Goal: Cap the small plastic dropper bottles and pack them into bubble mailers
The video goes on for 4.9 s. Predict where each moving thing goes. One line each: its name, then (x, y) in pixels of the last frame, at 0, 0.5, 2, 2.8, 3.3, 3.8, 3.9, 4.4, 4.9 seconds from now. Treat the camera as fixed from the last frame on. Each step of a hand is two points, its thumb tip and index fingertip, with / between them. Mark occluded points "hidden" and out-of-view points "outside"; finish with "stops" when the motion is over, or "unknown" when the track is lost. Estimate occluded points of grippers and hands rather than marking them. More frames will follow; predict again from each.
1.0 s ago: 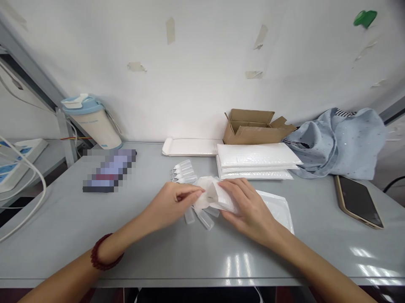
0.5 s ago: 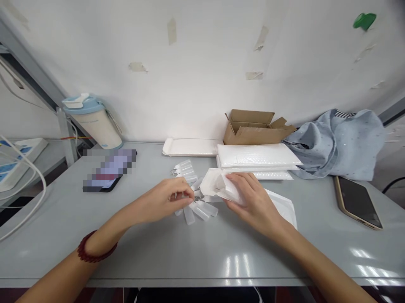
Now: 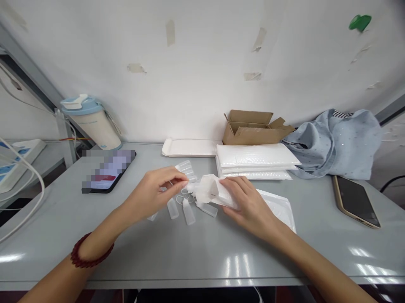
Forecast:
white bubble mailer: (261, 207) (254, 213) (249, 203) (259, 210) (266, 204) (265, 197) stops
white paper sleeve with flap: (211, 191) (204, 202) hidden hidden hidden hidden hidden hidden hidden
left hand: (187, 183)/(188, 188) (204, 208)/(205, 222) (201, 201)/(215, 197) (208, 205)/(218, 203) (236, 200)/(233, 199) (234, 205)/(225, 190) (235, 207)/(228, 196) (193, 154)/(193, 156) (191, 152)/(191, 156)
right hand: (225, 203)/(218, 185) (223, 213)/(211, 195) (228, 202)/(213, 189) (237, 204)/(226, 207) (239, 206)/(250, 202) (258, 209)/(252, 214) (259, 210)/(252, 215) (240, 203)/(250, 211) (236, 202)/(245, 210)

